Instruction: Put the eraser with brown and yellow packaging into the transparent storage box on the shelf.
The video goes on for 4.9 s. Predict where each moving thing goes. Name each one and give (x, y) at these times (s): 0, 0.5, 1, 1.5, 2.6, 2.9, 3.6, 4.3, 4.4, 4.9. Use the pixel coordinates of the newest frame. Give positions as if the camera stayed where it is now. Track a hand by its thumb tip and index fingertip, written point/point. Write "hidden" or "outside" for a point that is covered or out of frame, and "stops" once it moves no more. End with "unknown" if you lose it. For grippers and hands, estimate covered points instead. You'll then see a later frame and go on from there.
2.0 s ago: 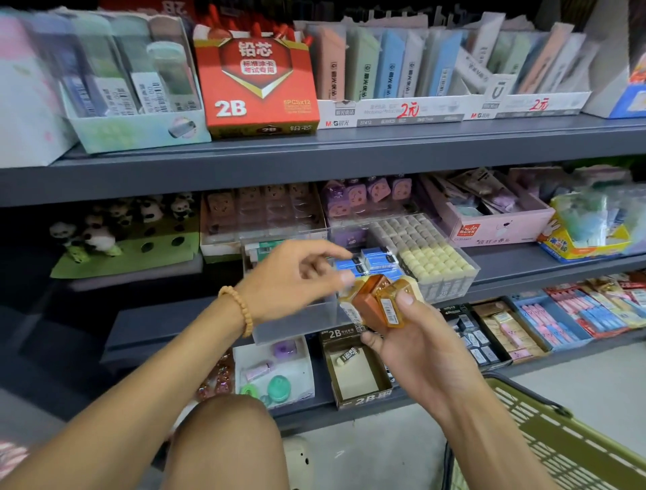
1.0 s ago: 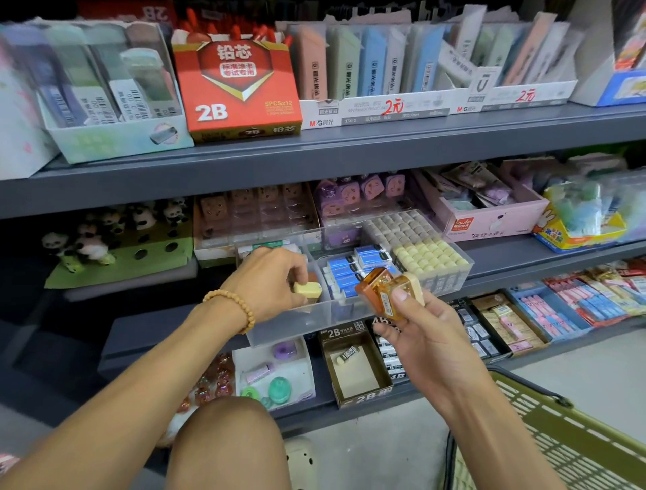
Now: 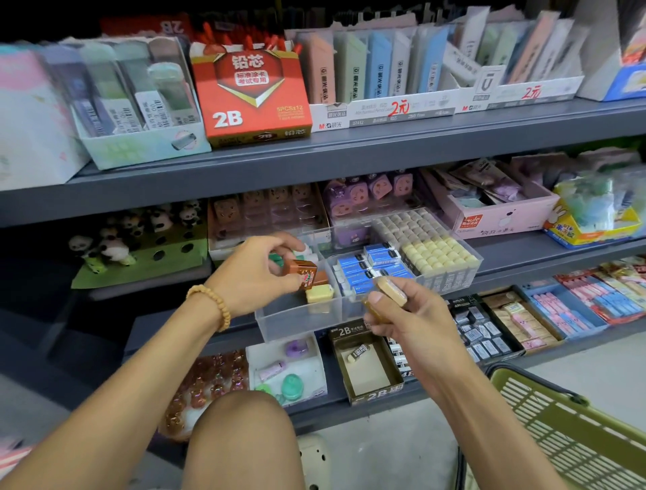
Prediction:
green shopping basket: (565, 439) (565, 439) (565, 439) (565, 439) (565, 439) (565, 439) (565, 439) outside outside outside
brown-capped eraser: (303, 272) (312, 286) (322, 278) hidden (316, 279) stops
tan-capped eraser: (388, 296) (390, 304) (373, 309) (354, 295) (294, 285) (292, 282) (292, 292) stops
left hand: (303, 279)/(308, 255) (318, 299)/(322, 283) (322, 296)/(327, 298) (352, 299)/(361, 273) (300, 284)/(299, 269) (311, 281)/(306, 271) (471, 437)/(479, 447) (474, 443)/(466, 461) (470, 442)/(462, 459) (471, 444)/(464, 466)
right hand: (368, 294)/(369, 288) (378, 303)/(387, 284) (373, 313)/(378, 295) (352, 301)/(356, 282) (426, 353)/(413, 358) (431, 354)/(420, 356) (629, 452)/(605, 448) outside outside outside

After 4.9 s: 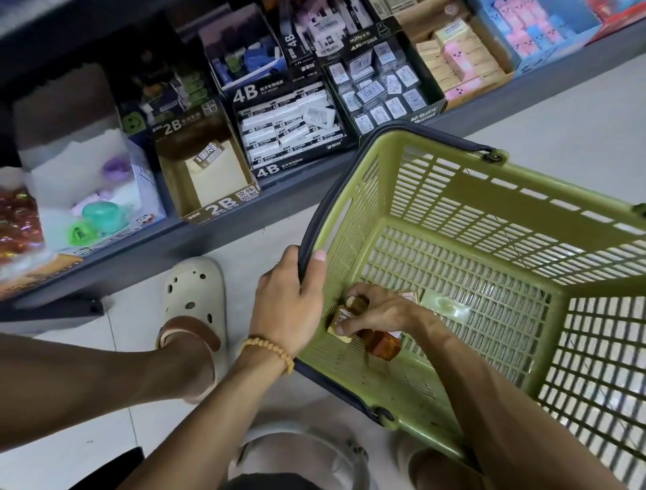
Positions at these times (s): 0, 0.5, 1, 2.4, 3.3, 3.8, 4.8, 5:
green shopping basket: (479, 301) (483, 306) (528, 355) hidden hidden hidden hidden hidden
tan-capped eraser: hidden hidden (341, 254) hidden outside outside outside outside
tan-capped eraser: hidden hidden (360, 253) hidden hidden hidden outside outside
brown-capped eraser: hidden hidden (382, 246) hidden hidden hidden hidden outside
left hand: (316, 246)/(312, 271) (315, 248)/(311, 274) (295, 244)/(306, 251) unknown
right hand: (334, 329)/(344, 301) (338, 309)/(351, 295) (409, 242)/(360, 233) unknown

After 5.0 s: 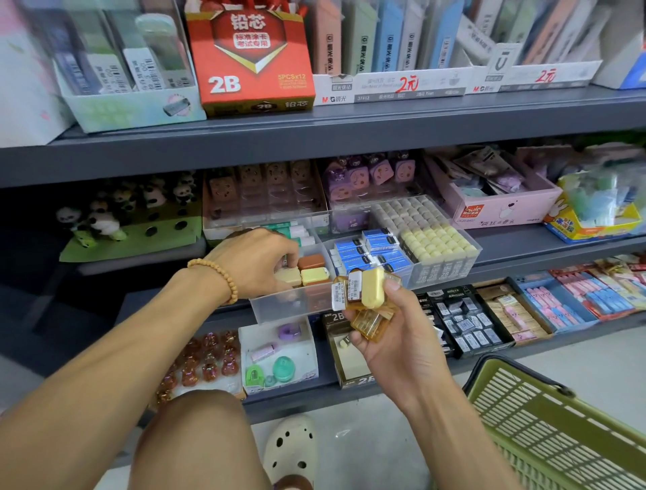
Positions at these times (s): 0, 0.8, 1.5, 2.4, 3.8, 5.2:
tan-capped eraser: (339, 295) (322, 271) (284, 271) (290, 294) (291, 302) (291, 302)
brown-capped eraser: (354, 286) (343, 269) (349, 277) (349, 288) (258, 266) hidden
yellow-capped eraser: (372, 288) (358, 277) (363, 284) (363, 293) (360, 272) (336, 269)
yellow-capped eraser: (370, 322) (370, 323) (379, 327) (381, 334) (372, 320) (374, 304)
left hand: (300, 290)/(294, 266) (334, 281)/(350, 258) (295, 281)/(297, 257) (303, 281)/(305, 282) (274, 269)/(283, 250) (333, 277)/(348, 250)
right hand: (378, 281)/(353, 275) (356, 276)/(344, 278) (369, 284)/(352, 275) (363, 290)/(355, 286) (360, 270)/(348, 283) (341, 277)/(337, 285)

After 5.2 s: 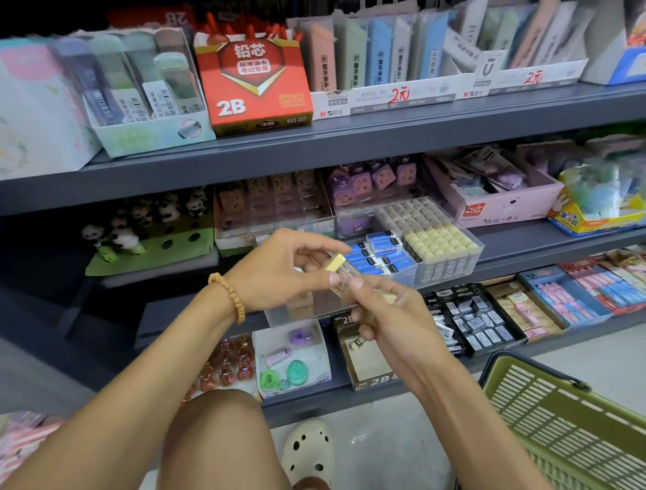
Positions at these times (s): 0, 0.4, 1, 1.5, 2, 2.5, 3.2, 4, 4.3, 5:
green shopping basket: (560, 429) (560, 429) (560, 429) (560, 429) (560, 429) (560, 429) (560, 429) (641, 478) (625, 466) (607, 479)
yellow-capped eraser: (341, 271) (319, 255) hidden hidden hidden hidden (326, 274) stops
yellow-capped eraser: (380, 303) (398, 312) (393, 305) (335, 267) (322, 256) stops
left hand: (339, 279)/(352, 253) (327, 261)/(328, 238) (345, 254)/(346, 250) (342, 272)/(344, 255) (330, 264)/(328, 246) (328, 261)/(323, 246) (446, 391)/(449, 387) (479, 418)/(474, 432) (477, 418)/(472, 434) (447, 422)/(441, 434)
right hand: (347, 278)/(343, 286) (382, 294)/(381, 287) (382, 315)/(386, 301) (387, 307)/(382, 299) (439, 356)/(426, 361) (446, 363)/(435, 366) (558, 423)/(539, 420) outside/(488, 489) outside outside

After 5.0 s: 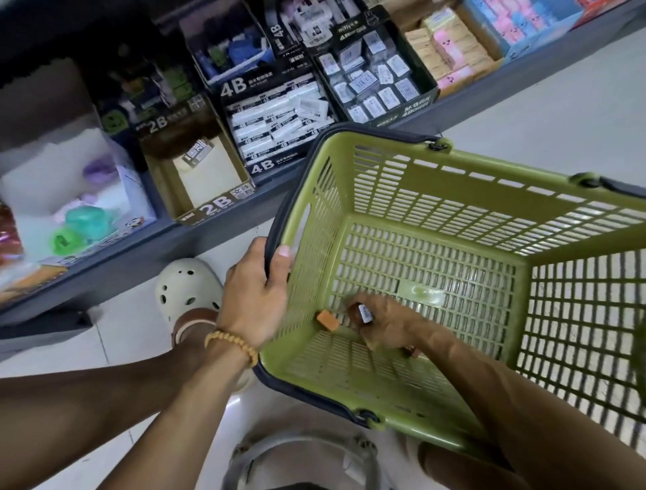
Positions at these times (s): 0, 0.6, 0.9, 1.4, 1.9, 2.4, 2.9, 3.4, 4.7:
green shopping basket: (454, 295) (324, 320) (287, 339) (267, 343) (259, 361) (93, 344) stops
brown-capped eraser: (327, 320) (273, 368) (271, 388) (267, 387) (218, 361) outside hidden outside hidden
tan-capped eraser: hidden hidden hidden hidden (267, 351) (119, 331) outside hidden hidden
brown-capped eraser: (361, 313) (277, 330) (274, 349) (270, 351) (247, 319) (69, 274) hidden hidden hidden
yellow-capped eraser: hidden hidden hidden hidden hidden (174, 301) outside outside hidden
left hand: (282, 242)/(287, 255) (176, 309)/(190, 317) (141, 344)/(162, 340) (138, 346)/(158, 334) (137, 346)/(145, 341) (126, 346)/(58, 308) unknown
right hand: (362, 326)/(347, 309) (275, 358)/(265, 332) (272, 384)/(259, 347) (264, 390)/(271, 359) (237, 361)/(238, 339) (57, 332)/(49, 303) outside outside outside

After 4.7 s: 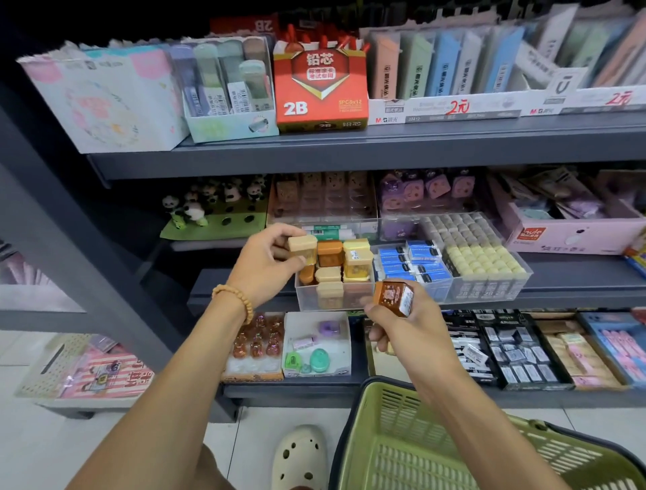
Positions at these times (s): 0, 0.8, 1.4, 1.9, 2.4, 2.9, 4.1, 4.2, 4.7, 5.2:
brown-capped eraser: (394, 298) (382, 306) (371, 281) (328, 248) (329, 258) (325, 249) stops
yellow-capped eraser: hidden hidden (402, 340) (397, 326) (393, 312) (376, 295) (391, 476) (389, 477) (385, 467) (375, 422)
brown-capped eraser: hidden hidden hidden hidden hidden hidden outside outside outside (448, 424)
left hand: (305, 260)/(310, 238) (320, 268)/(306, 248) (368, 291)/(373, 271) (336, 253)/(339, 234) (339, 265)/(339, 242) (383, 302)/(388, 281) (401, 482)/(396, 466) (399, 483)/(394, 464) (396, 473)/(392, 457) (384, 428)/(385, 414)
right hand: (364, 300)/(374, 291) (370, 303)/(370, 286) (379, 286)/(387, 258) (394, 339)/(389, 307) (394, 320)/(400, 306) (382, 303)/(389, 291) outside outside outside (448, 439)/(450, 414)

